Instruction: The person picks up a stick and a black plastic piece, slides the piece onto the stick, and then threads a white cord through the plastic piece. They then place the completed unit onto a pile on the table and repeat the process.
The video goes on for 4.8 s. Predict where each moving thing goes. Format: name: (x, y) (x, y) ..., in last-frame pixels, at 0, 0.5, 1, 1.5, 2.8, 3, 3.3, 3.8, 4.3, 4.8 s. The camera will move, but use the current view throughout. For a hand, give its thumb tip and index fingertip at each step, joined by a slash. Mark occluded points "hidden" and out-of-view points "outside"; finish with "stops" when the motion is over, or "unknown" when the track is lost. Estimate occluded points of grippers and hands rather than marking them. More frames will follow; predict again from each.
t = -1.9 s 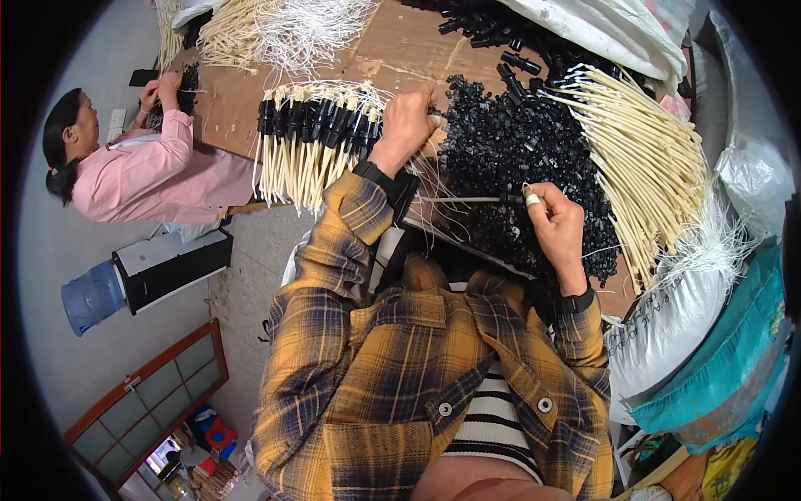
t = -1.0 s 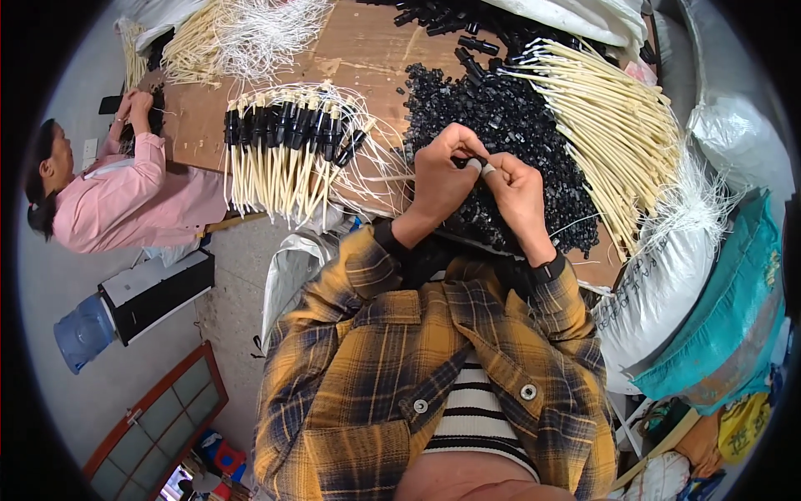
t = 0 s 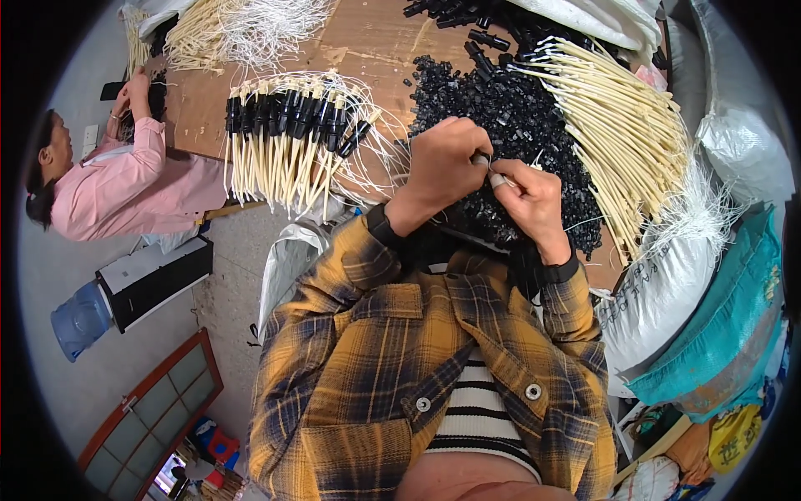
cream stick with black fitting and white cord: (483, 164) (479, 162) (492, 182) (261, 119) hidden hidden hidden hidden hidden hidden
cream stick with white cord: hidden hidden hidden hidden (512, 152) (507, 176) (471, 133) (453, 144) (462, 159) (463, 164)
black plastic tube fitting: hidden hidden hidden hidden (462, 127) (458, 142) (463, 135) (460, 144) (472, 158) (474, 163)
left hand: (479, 153)/(485, 147) (477, 153)/(495, 137) (471, 180)/(489, 172) (299, 116)/(282, 96) (450, 131)/(475, 123) (455, 131)/(479, 139) (459, 147)/(458, 139) (451, 154)/(464, 137) (452, 163)/(476, 143) (462, 163)/(467, 156)
right hand: (498, 178)/(495, 169) (505, 171)/(503, 166) (490, 187)/(493, 178) (482, 181)/(485, 163) (527, 171)/(518, 152) (527, 189)/(531, 157) (552, 164)/(564, 173) (489, 170)/(489, 160) (489, 168)/(487, 156) (483, 168)/(483, 158)

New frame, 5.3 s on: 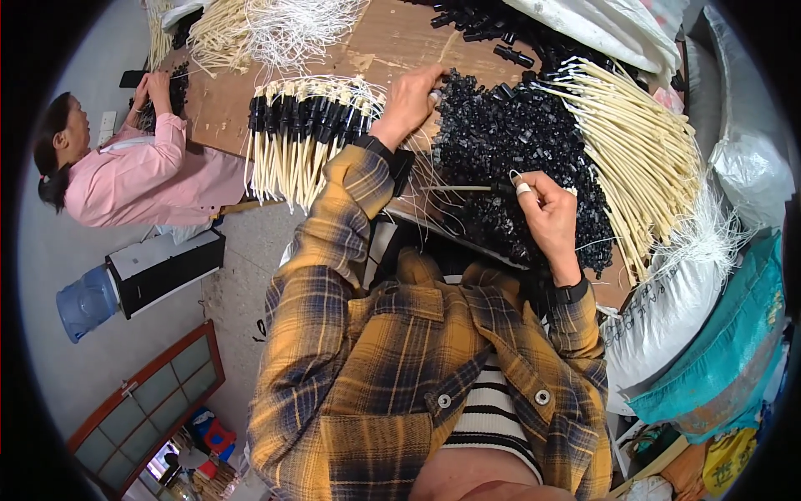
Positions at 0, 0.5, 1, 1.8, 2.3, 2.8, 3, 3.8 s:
cream stick with white cord: (488, 189) (491, 172) (501, 168) (497, 163) (488, 176) (377, 135) (295, 133) hidden
black plastic tube fitting: (506, 189) (501, 171) (513, 170) (507, 170) (497, 177) (384, 129) (298, 113) hidden
small black plastic cap: (442, 85) (512, 165) (512, 165) hidden hidden hidden hidden hidden
left hand: (430, 88)/(441, 78) (506, 163)/(513, 151) (503, 172)/(513, 141) (498, 158)/(518, 140) (492, 183)/(503, 166) (374, 126)/(376, 124) (336, 122)/(316, 97) (489, 84)/(500, 72)
right hand: (524, 186)/(518, 183) (515, 170)/(510, 173) (517, 173)/(514, 172) (525, 182)/(520, 173) (517, 192)/(513, 173) (524, 164)/(532, 141) (499, 192)/(504, 170) (622, 215)/(628, 208)

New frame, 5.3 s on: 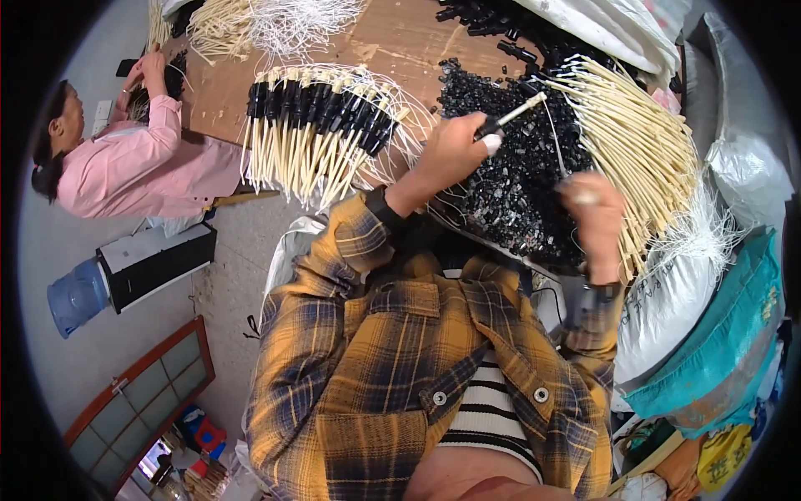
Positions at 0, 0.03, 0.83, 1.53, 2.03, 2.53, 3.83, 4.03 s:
cream stick with white cord: (486, 130) (491, 134) (493, 154) (497, 168) (493, 178) (508, 178) (486, 163) (500, 174)
black plastic tube fitting: (487, 128) (495, 131) (500, 159) (503, 169) (509, 181) (517, 181) (488, 163) (508, 174)
left hand: (495, 145)/(491, 143) (499, 148)/(500, 146) (485, 152)/(505, 149) (496, 168)/(503, 166) (433, 106)/(438, 97) (511, 170)/(534, 167) (482, 168)/(499, 151) (486, 176)/(502, 164)
right hand: (596, 191)/(591, 194) (556, 187)/(553, 175) (519, 172)/(519, 165) (511, 178)/(508, 170) (525, 176)/(522, 175) (519, 173)/(513, 169) (520, 187)/(507, 166) (504, 181)/(512, 173)

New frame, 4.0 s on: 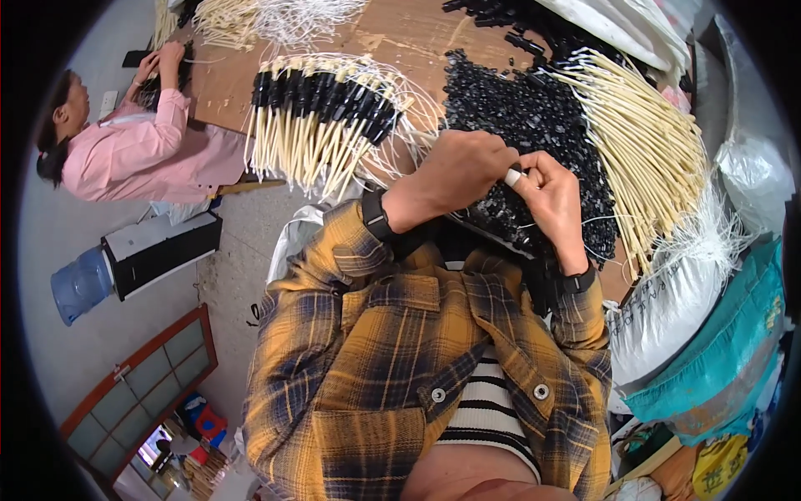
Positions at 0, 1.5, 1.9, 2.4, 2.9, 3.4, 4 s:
cream stick with white cord: hidden (612, 169) (593, 152) (555, 158) (510, 139) (480, 140) (499, 153)
black plastic tube fitting: hidden (525, 72) (509, 80) (509, 122) (518, 135) (501, 142) (505, 154)
left hand: (492, 169)/(509, 158) (516, 83)/(524, 68) (503, 90)/(521, 68) (503, 110)/(532, 123) (516, 149)/(520, 143) (483, 142)/(506, 135) (505, 167)/(521, 144)
right hand: (511, 175)/(519, 167) (627, 192)/(632, 189) (604, 181)/(607, 168) (576, 183)/(586, 153) (519, 180)/(526, 165) (535, 163)/(534, 153) (525, 168)/(521, 155)

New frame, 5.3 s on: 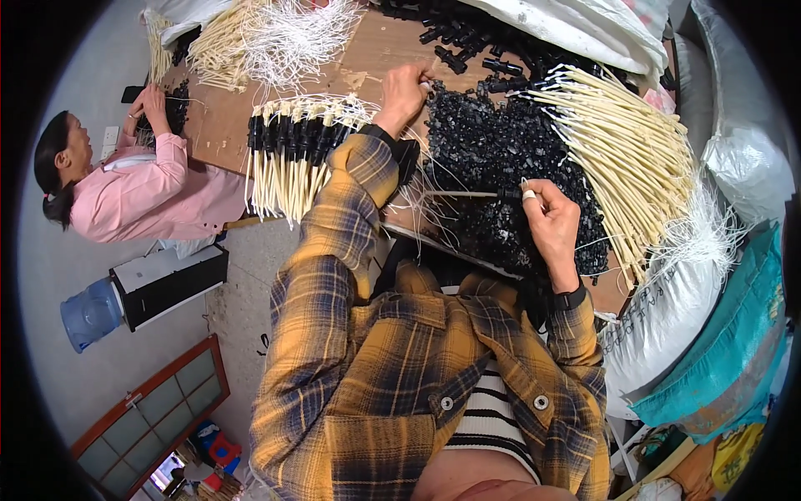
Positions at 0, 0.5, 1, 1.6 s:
black plastic tube fitting: (512, 194) (513, 197) (502, 187) (499, 183)
small black plastic cap: (431, 83) (462, 122) (501, 180) hidden
left hand: (422, 84)/(428, 75) (512, 200)/(526, 196) (498, 185)/(506, 170) (489, 183)/(505, 165)
right hand: (527, 192)/(523, 188) (517, 192)/(510, 184) (510, 188)/(511, 178) (513, 196)/(505, 184)

